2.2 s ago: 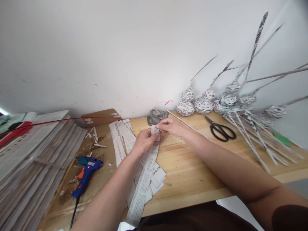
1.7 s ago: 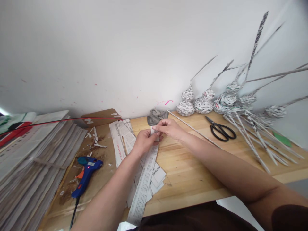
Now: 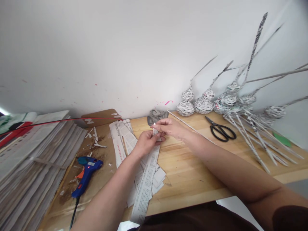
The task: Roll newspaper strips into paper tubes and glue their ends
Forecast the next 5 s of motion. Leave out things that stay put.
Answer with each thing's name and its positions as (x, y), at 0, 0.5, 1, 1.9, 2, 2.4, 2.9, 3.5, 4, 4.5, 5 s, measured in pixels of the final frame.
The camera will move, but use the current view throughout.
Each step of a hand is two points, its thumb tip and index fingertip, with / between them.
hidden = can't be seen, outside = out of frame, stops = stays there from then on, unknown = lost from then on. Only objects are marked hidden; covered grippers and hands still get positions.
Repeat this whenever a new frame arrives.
newspaper strip: (149, 171) (150, 171) (149, 171) (149, 170) (149, 170) (149, 170) (150, 169) (150, 168) (151, 168) (151, 166) (153, 166)
left hand: (165, 133)/(165, 136) (168, 135)/(168, 138) (166, 134)/(168, 137) (166, 134)/(167, 138) (166, 135)/(168, 139) (166, 135)/(168, 139) (166, 135)/(168, 138) (166, 135)/(168, 140) stops
right hand: (153, 127)/(155, 130) (154, 126)/(162, 128) (154, 126)/(160, 129) (155, 128)/(156, 130) (155, 126)/(161, 127) (155, 125)/(158, 128) (155, 126)/(158, 129) (156, 128)/(155, 130) (157, 125)/(160, 127) (157, 127)/(156, 129) (157, 124)/(160, 127)

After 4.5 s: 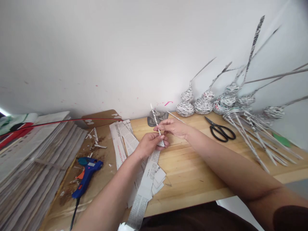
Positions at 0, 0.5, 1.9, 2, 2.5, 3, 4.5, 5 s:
newspaper strip: (152, 167) (153, 166) (154, 163) (154, 164) (152, 163) (151, 162) (157, 153) (150, 156)
left hand: (166, 136)/(168, 141) (167, 137)/(169, 141) (167, 137)/(170, 142) (168, 137)/(170, 143) (165, 134)/(167, 139) (164, 133)/(165, 137) (154, 111)/(151, 109) (155, 122)/(162, 131)
right hand: (157, 128)/(156, 129) (157, 125)/(160, 128) (158, 124)/(156, 127) (158, 126)/(158, 128) (155, 119)/(156, 114) (153, 108)/(153, 115) (161, 124)/(162, 126) (158, 128)/(160, 130)

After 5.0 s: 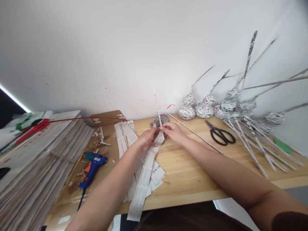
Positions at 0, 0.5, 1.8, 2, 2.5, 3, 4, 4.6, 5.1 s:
newspaper strip: (151, 155) (154, 154) (150, 158) (150, 158) (150, 158) (151, 159) (152, 159) (155, 159) (156, 159)
left hand: (157, 123)/(163, 132) (156, 128)/(158, 123) (165, 140)/(163, 141) (167, 141)/(165, 142) (167, 142)/(166, 142) (168, 143)/(168, 144) (170, 145)/(169, 144) (171, 146)/(170, 146) (171, 147)/(171, 147)

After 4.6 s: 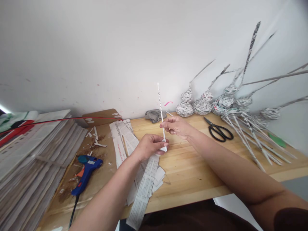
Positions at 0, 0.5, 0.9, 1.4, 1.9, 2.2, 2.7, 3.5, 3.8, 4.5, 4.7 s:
right hand: (161, 125)/(161, 127) (161, 128)/(162, 131) (161, 127)/(161, 131) (161, 126)/(162, 130) (161, 129)/(162, 131) (161, 130)/(163, 132) (153, 120)/(152, 120) (163, 126)/(156, 128) (161, 128)/(157, 131) (161, 128)/(163, 131) (162, 127)/(162, 129)

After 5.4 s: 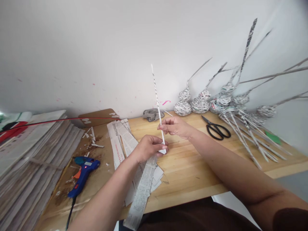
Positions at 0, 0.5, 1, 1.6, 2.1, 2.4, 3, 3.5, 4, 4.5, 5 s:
newspaper strip: (152, 159) (152, 160) (164, 151) (164, 146) (165, 143) (166, 141) (166, 137) (164, 125) (164, 115) (164, 108) (169, 99)
right hand: (160, 127)/(160, 129) (160, 129)/(162, 130) (161, 128)/(159, 129) (161, 129)/(160, 130) (161, 128)/(165, 128) (161, 127)/(165, 128) (161, 127)/(166, 128) (162, 126)/(161, 129) (162, 129)/(164, 129) (164, 121)/(159, 123) (164, 121)/(165, 124)

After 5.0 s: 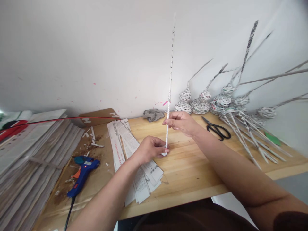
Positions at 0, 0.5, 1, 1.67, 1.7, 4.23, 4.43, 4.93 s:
newspaper strip: (169, 99) (164, 93) (150, 88) (129, 89) (129, 89) (164, 87) (160, 89) (157, 88)
left hand: (171, 151)/(169, 151) (170, 149)/(168, 147) (168, 142)/(167, 140) (161, 136)/(159, 126) (161, 136)/(159, 126) (170, 147)/(171, 141) (169, 146)/(170, 140) (168, 145)/(168, 142)
right hand: (164, 122)/(165, 124) (162, 126)/(162, 127) (162, 125)/(158, 128) (159, 136)/(157, 136) (159, 136)/(157, 137) unknown

